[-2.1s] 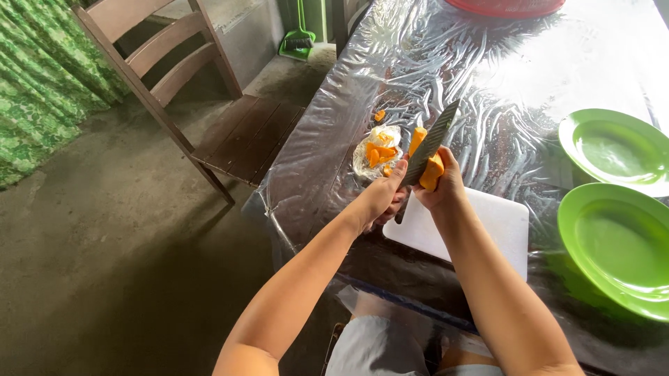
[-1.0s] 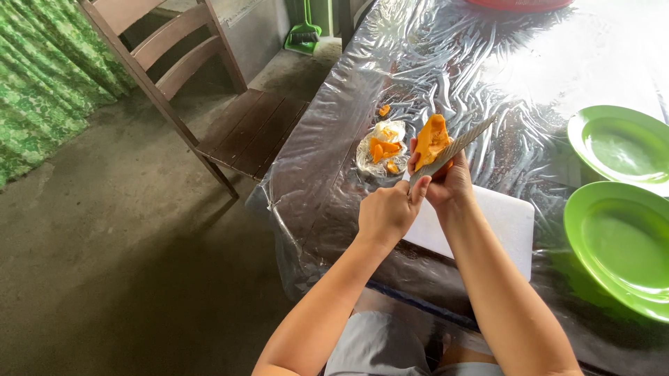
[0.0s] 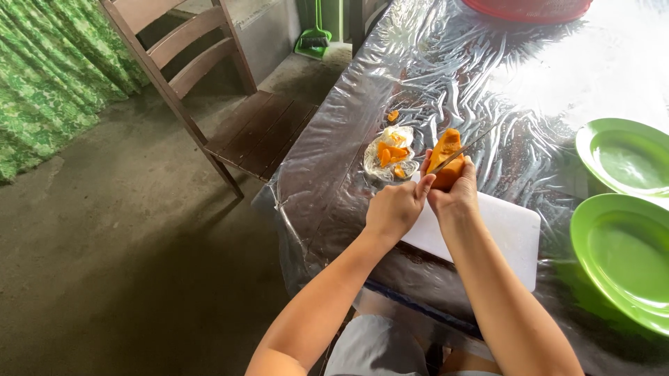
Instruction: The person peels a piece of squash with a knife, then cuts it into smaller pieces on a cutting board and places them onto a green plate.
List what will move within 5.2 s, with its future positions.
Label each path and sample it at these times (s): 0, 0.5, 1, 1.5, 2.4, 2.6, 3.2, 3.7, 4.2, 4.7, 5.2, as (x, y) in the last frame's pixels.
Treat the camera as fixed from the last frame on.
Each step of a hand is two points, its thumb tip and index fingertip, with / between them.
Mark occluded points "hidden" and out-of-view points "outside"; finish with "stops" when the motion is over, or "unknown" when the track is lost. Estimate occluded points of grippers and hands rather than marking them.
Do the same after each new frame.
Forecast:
large kitchen knife: (452, 158) (447, 152) (454, 157) (438, 151) (429, 143) (432, 146) (444, 153) (416, 130) (401, 121) (425, 135) (453, 153)
orange squash wedge: (446, 159) (442, 161) (446, 158) (437, 161) (432, 165) (430, 163) (433, 166) (420, 148) (425, 137) (432, 145) (436, 144)
left hand: (432, 180)/(414, 202) (421, 170)/(415, 202) (433, 178)/(408, 196) (417, 164)/(413, 201) (401, 159)/(392, 194) (402, 160)/(391, 193) (416, 164)/(395, 197) (392, 143)/(380, 176) (383, 134)/(380, 169) (405, 159)/(407, 156) (428, 181)/(419, 172)
right hand: (467, 155)/(443, 151) (460, 158)/(440, 151) (462, 160)/(440, 152) (454, 161)/(439, 151) (443, 145)/(423, 143) (441, 147)/(420, 149) (450, 150)/(429, 154) (433, 131)/(423, 135) (441, 127)/(439, 128) (449, 139)/(429, 136) (455, 138)/(435, 133)

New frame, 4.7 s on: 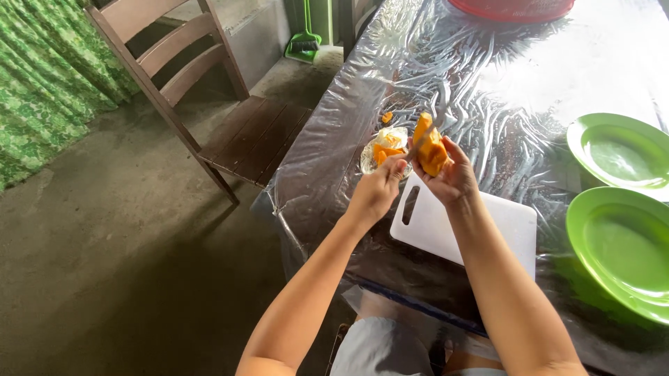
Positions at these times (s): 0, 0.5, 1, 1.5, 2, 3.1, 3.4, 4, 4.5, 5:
large kitchen knife: (423, 137) (452, 154) (457, 149) (453, 149) (438, 159) (441, 151) (425, 142) (434, 134) (435, 137) (447, 151)
orange squash wedge: (430, 146) (433, 144) (441, 141) (435, 143) (434, 145) (433, 146) (422, 133) (402, 138) stops
left hand: (404, 161)/(406, 158) (429, 183)/(418, 174) (434, 178)/(425, 178) (430, 179)/(417, 174) (420, 174)/(415, 175) (416, 167)/(415, 200) (398, 157)/(397, 190) (411, 169)/(409, 135) (411, 171)/(404, 143) (412, 174)/(401, 162)
right hand: (446, 139)/(426, 137) (452, 138)/(432, 134) (463, 138)/(439, 130) (456, 140)/(432, 133) (460, 146)/(440, 137) (451, 144)/(429, 140) (449, 125)/(435, 121) (426, 132)/(412, 134) (426, 141)/(410, 143) (430, 136)/(412, 139)

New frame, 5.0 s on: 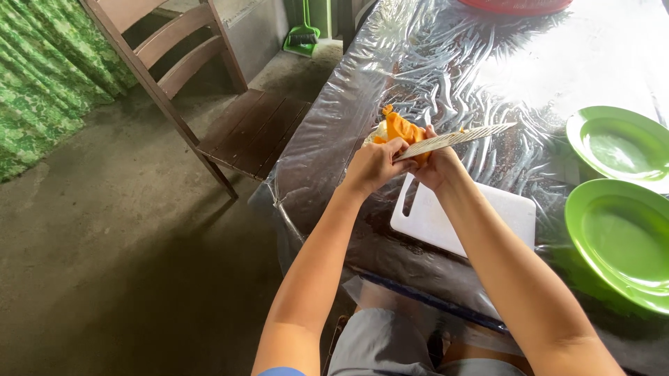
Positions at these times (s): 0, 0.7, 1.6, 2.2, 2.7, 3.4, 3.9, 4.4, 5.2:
large kitchen knife: (450, 140) (433, 101) (439, 113) (505, 163) (501, 160) (499, 159) (495, 158) (488, 152) (484, 146)
orange squash wedge: (406, 133) (431, 138) (439, 144) (459, 151) (467, 147) (471, 145) (468, 144) (472, 138) (465, 136)
left hand: (415, 163)/(403, 151) (419, 143)/(402, 134) (434, 120)/(431, 130) (464, 176)/(443, 178) (471, 181)/(437, 173) (473, 181)/(438, 146) (468, 178)/(433, 161) (462, 172)/(432, 178) (456, 164)/(433, 177)
right hand: (432, 125)/(414, 128) (452, 134)/(439, 134) (454, 131)/(427, 146) (474, 128)/(452, 132) (477, 127)/(452, 135) (486, 130)/(463, 134) (482, 131)/(462, 133) (483, 129)/(469, 123) (476, 129)/(452, 123)

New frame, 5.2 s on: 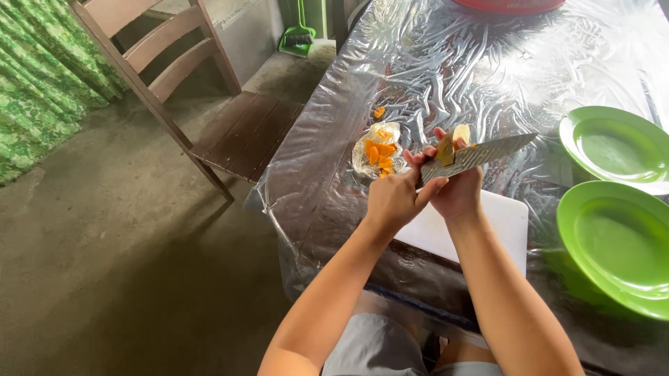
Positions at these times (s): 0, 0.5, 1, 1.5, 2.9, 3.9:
large kitchen knife: (470, 157) (480, 184) (470, 175) (473, 168) stops
orange squash wedge: (452, 146) (447, 167) (449, 166) (454, 161) (443, 157) (447, 154)
left hand: (442, 175)/(420, 187) (445, 201)/(407, 190) (443, 197)/(405, 198) (441, 194)/(409, 204) (430, 180)/(411, 176) (453, 191)/(420, 166)
right hand: (462, 140)/(439, 133) (465, 139)/(447, 153) (475, 138)/(457, 153) (481, 136)/(456, 149) (464, 135)/(437, 136) (473, 135)/(450, 143)

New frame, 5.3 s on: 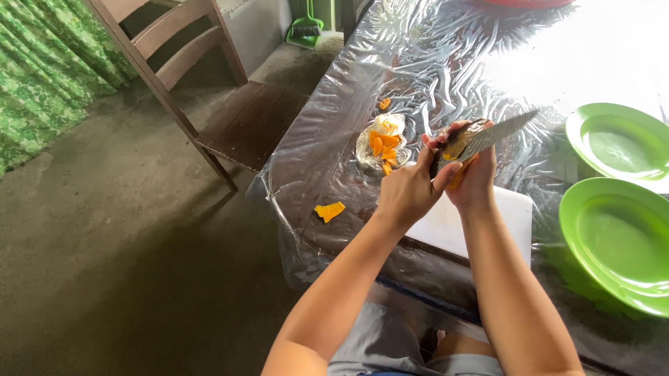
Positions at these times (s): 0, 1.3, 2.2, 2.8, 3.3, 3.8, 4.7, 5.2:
large kitchen knife: (483, 140) (454, 132) (468, 143) (464, 140) (462, 129) (463, 129) hidden hidden
orange squash wedge: (463, 145) (444, 161) (448, 157) (446, 161) (442, 160) (442, 160) (430, 166) (452, 159)
left hand: (456, 167)/(434, 141) (434, 148)/(410, 159) (448, 162)/(417, 153) (443, 159)/(413, 158) (440, 155)/(411, 156) (439, 152)/(410, 155) (421, 136)/(412, 163) (417, 138)/(415, 159)
right hand: (492, 125)/(458, 132) (456, 135)/(440, 126) (461, 130)/(444, 118) (459, 132)/(439, 121) (455, 132)/(440, 118) (457, 133)/(439, 119) (442, 141)/(422, 128) (472, 133)/(444, 139)

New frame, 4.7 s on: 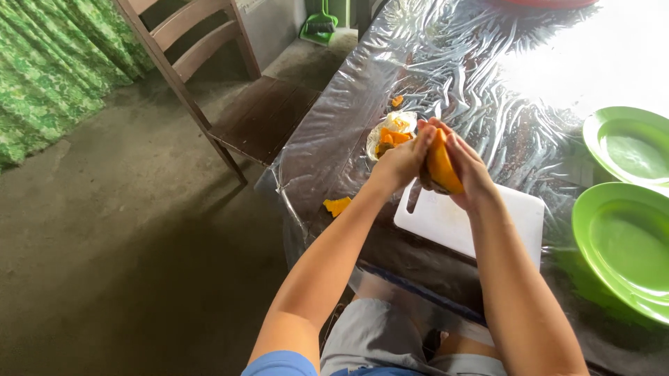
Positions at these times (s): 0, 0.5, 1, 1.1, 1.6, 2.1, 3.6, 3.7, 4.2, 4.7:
large kitchen knife: hidden hidden (495, 168) (496, 168) (493, 158) (494, 148) (448, 133) (452, 138) (480, 161) (489, 166)
orange squash wedge: (440, 162) (463, 156) (468, 151) (468, 150) (472, 148) (478, 144) (467, 153) (457, 155) stops
left hand: (432, 131)/(422, 159) (428, 133)/(425, 155) (476, 186)/(440, 171) (476, 188)/(439, 171) (471, 182)/(435, 170) (469, 173)/(439, 155) (438, 144)/(424, 159) (429, 137)/(425, 162) (455, 180)/(423, 173) (469, 184)/(431, 158)
right hand: (453, 136)/(433, 123) (486, 130)/(457, 136) (490, 132)/(465, 140) (490, 131)/(458, 138) (497, 136)/(466, 136) (506, 131)/(480, 132) (464, 146)/(457, 128) (467, 145)/(451, 130) (472, 133)/(450, 136) (482, 133)/(455, 140)

